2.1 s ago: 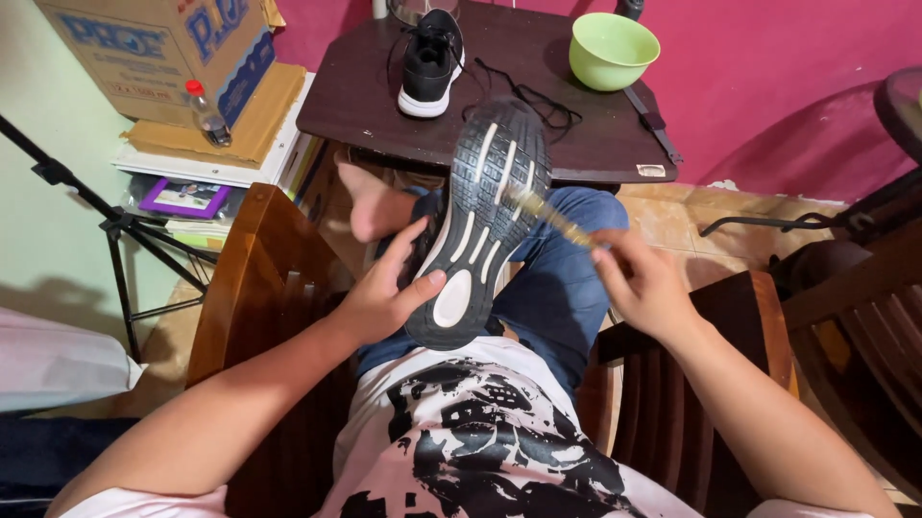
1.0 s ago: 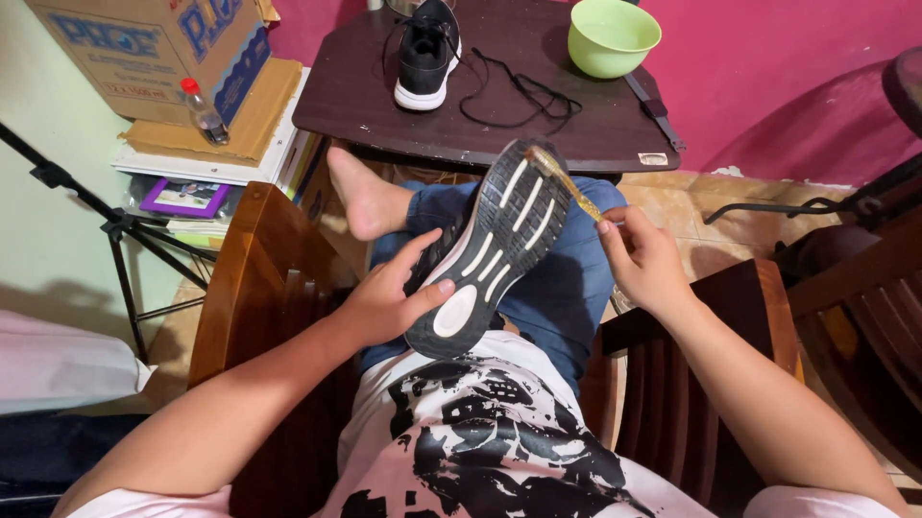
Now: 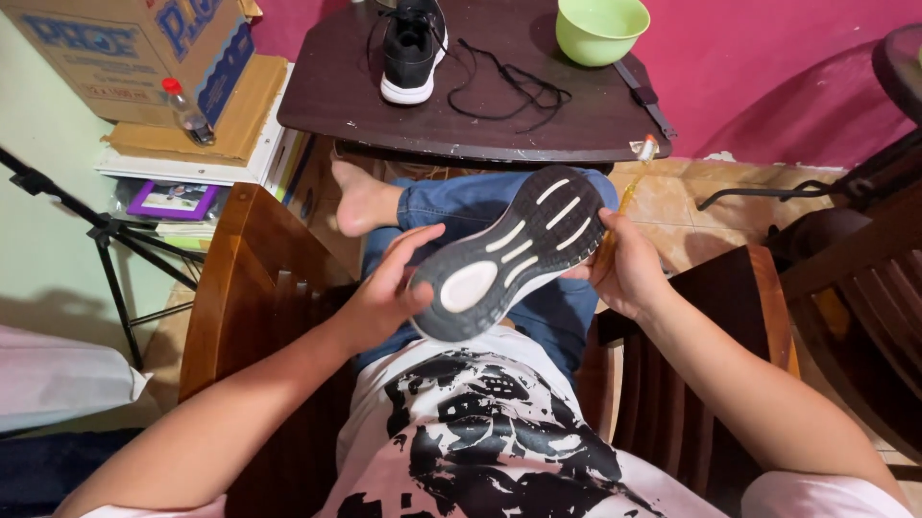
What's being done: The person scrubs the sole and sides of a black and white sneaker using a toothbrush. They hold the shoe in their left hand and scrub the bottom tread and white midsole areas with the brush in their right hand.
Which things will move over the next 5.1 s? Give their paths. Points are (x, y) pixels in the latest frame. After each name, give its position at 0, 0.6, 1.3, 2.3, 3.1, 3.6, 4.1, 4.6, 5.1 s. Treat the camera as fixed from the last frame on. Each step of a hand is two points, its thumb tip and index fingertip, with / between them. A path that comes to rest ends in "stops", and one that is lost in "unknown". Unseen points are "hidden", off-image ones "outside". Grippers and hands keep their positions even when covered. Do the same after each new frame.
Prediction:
black and white sneaker: (507, 255) (476, 218) (463, 190) (473, 211) (472, 211) (481, 221) (481, 226) (475, 218) (468, 206)
yellow toothbrush: (627, 199) (643, 164) (489, 285) (487, 262) (538, 206) (475, 287) (493, 250) (479, 276) (484, 269)
left hand: (436, 294)/(441, 232) (455, 307)/(408, 216) (448, 285)/(385, 212) (464, 289)/(413, 214) (454, 294)/(412, 213) (468, 309)/(430, 221) (471, 311)/(431, 221) (467, 300)/(423, 212) (463, 292)/(409, 209)
right hand: (603, 210)/(580, 221) (639, 213)/(616, 229) (533, 308)/(539, 319) (534, 294)/(521, 289) (565, 253)/(557, 238) (520, 310)/(505, 295) (536, 288)/(522, 271) (526, 297)/(515, 284) (530, 294)/(518, 281)

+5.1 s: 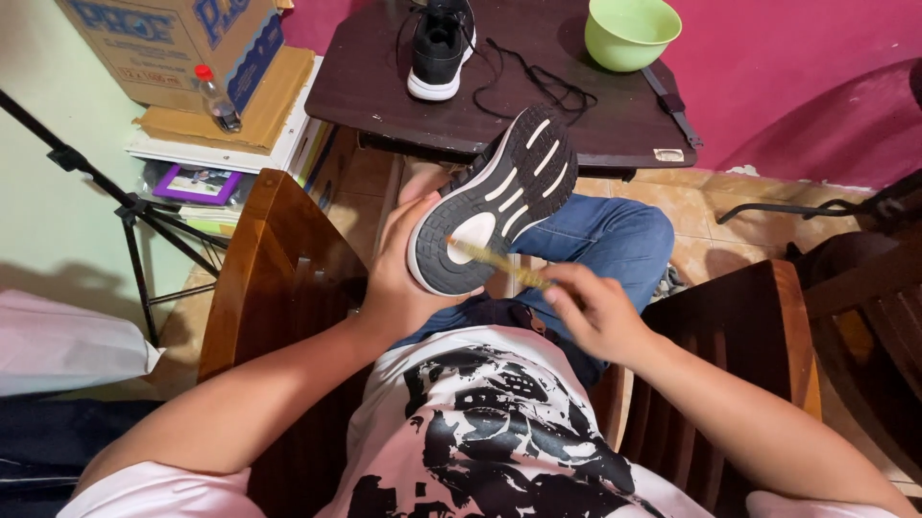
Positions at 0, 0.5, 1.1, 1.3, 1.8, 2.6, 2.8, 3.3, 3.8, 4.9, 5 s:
black and white sneaker: (493, 200) (478, 183) (470, 177) (469, 177) (474, 179) (497, 211) (501, 225) (504, 234) (507, 240) (492, 182) (491, 182)
yellow toothbrush: (503, 265) (521, 243) (541, 218) (499, 276) (536, 231) (486, 303) (492, 285) (501, 280) (504, 271) (531, 240) (572, 196)
left hand: (482, 286)/(434, 200) (472, 277)/(411, 189) (470, 272)/(401, 188) (471, 272)/(402, 189) (474, 279)/(403, 189) (485, 294)/(446, 205) (480, 302)/(454, 206) (479, 312)/(465, 212) (486, 316)/(470, 215) (473, 278)/(405, 194) (474, 278)/(405, 195)
right hand: (548, 293)/(537, 278) (561, 280)/(548, 264) (576, 262)/(564, 247) (543, 304)/(532, 289) (561, 271)/(553, 261) (529, 317)/(520, 308) (538, 303)/(529, 295) (543, 292)/(529, 287) (545, 286)/(532, 279) (568, 282)/(562, 263) (592, 257)/(585, 230)

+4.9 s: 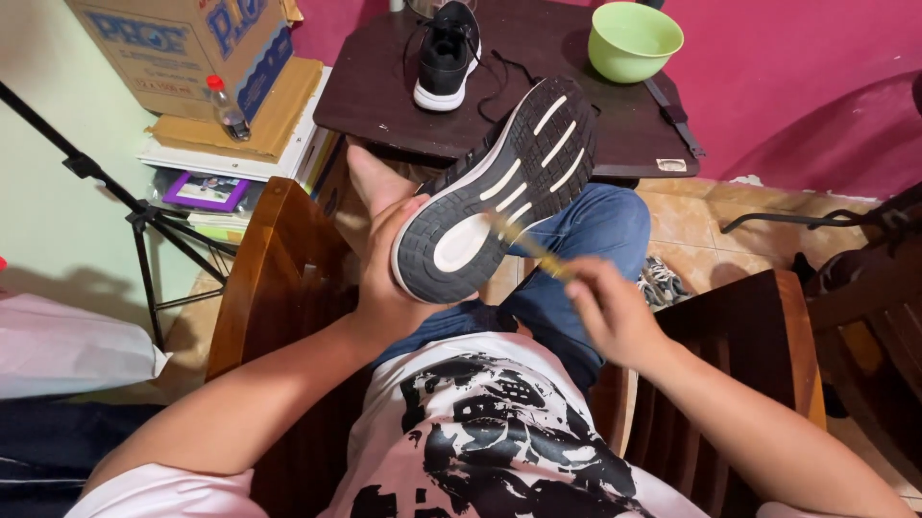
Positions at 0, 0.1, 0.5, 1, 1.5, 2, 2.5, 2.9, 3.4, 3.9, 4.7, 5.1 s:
black and white sneaker: (494, 191) (494, 191) (480, 177) (480, 176) (489, 191) (510, 230) (505, 226) (502, 217) (485, 193) (476, 187) stops
yellow toothbrush: (533, 249) (573, 205) (522, 257) (540, 237) (508, 287) (508, 280) (523, 264) (517, 273) (530, 241) (531, 241) (528, 254) (520, 265)
left hand: (475, 285)/(410, 203) (477, 286)/(409, 204) (470, 278)/(392, 200) (473, 283)/(393, 200) (477, 282)/(412, 201) (487, 302)/(460, 221) (486, 298)/(451, 220) (481, 291)/(443, 211) (470, 271)/(420, 204) (462, 264)/(418, 202) stops
right hand: (570, 290)/(563, 271) (593, 266)/(586, 239) (565, 302)/(556, 279) (577, 291)/(565, 262) (555, 312)/(541, 293) (560, 312)/(541, 292) (563, 293)/(552, 272) (556, 297)/(541, 278) (576, 282)/(562, 261) (583, 284)/(567, 264) (582, 287)/(562, 270) (566, 297)/(546, 281)

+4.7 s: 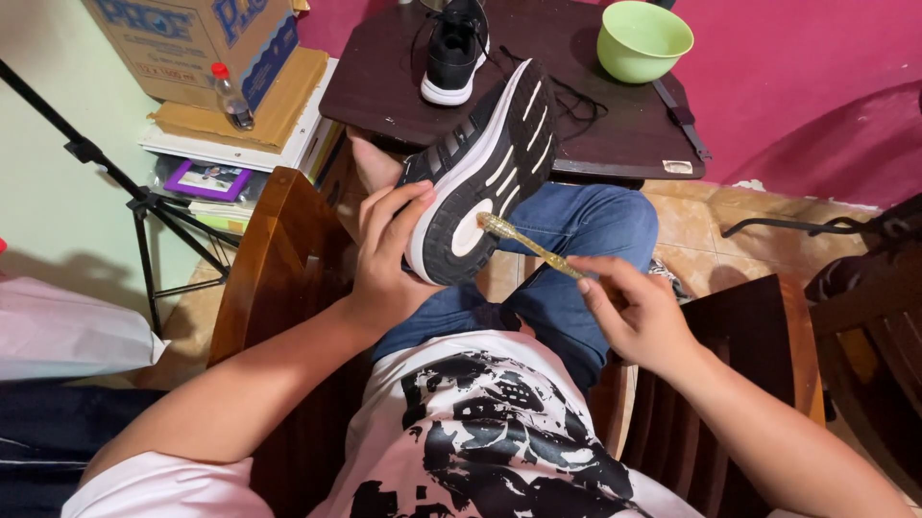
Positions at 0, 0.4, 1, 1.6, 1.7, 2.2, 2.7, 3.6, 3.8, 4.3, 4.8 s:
black and white sneaker: (478, 176) (480, 180) (480, 180) (490, 188) (492, 187) (482, 169) (492, 198) (500, 193) (502, 194) (499, 194) (494, 190)
yellow toothbrush: (534, 249) (526, 261) (510, 272) (579, 199) (583, 197) (574, 212) (598, 204) (607, 206) (609, 206) (562, 230) (625, 184)
left hand: (467, 253)/(429, 195) (468, 255)/(434, 196) (471, 256)/(429, 194) (477, 270)/(428, 193) (475, 273)/(421, 191) (447, 246)/(395, 179) (411, 236)/(392, 194) (408, 235)/(394, 193) (416, 234)/(404, 190) (430, 242)/(402, 194) (443, 258)/(404, 199)
right hand: (588, 284)/(568, 266) (572, 293)/(552, 277) (556, 308)/(540, 286) (605, 244)/(595, 227) (608, 246)/(598, 231) (602, 249)/(591, 234) (618, 243)/(609, 227) (606, 247)/(591, 238) (614, 248)/(599, 238) (585, 265)/(575, 252) (615, 246)/(598, 238)

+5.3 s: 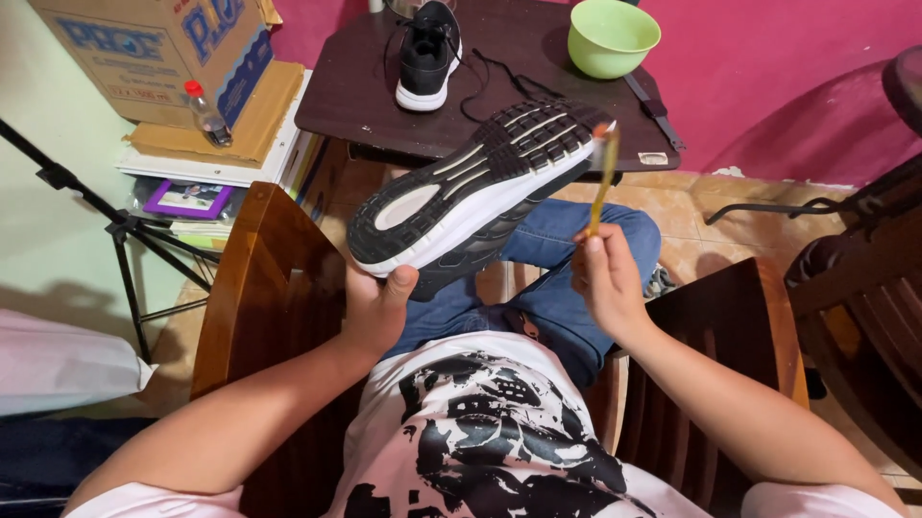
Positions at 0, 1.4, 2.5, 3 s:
yellow toothbrush: (602, 184) (571, 206) (559, 214) (541, 228)
right hand: (597, 240)/(576, 239) (580, 256)/(563, 255) (573, 260)/(562, 256) (556, 270)/(548, 269)

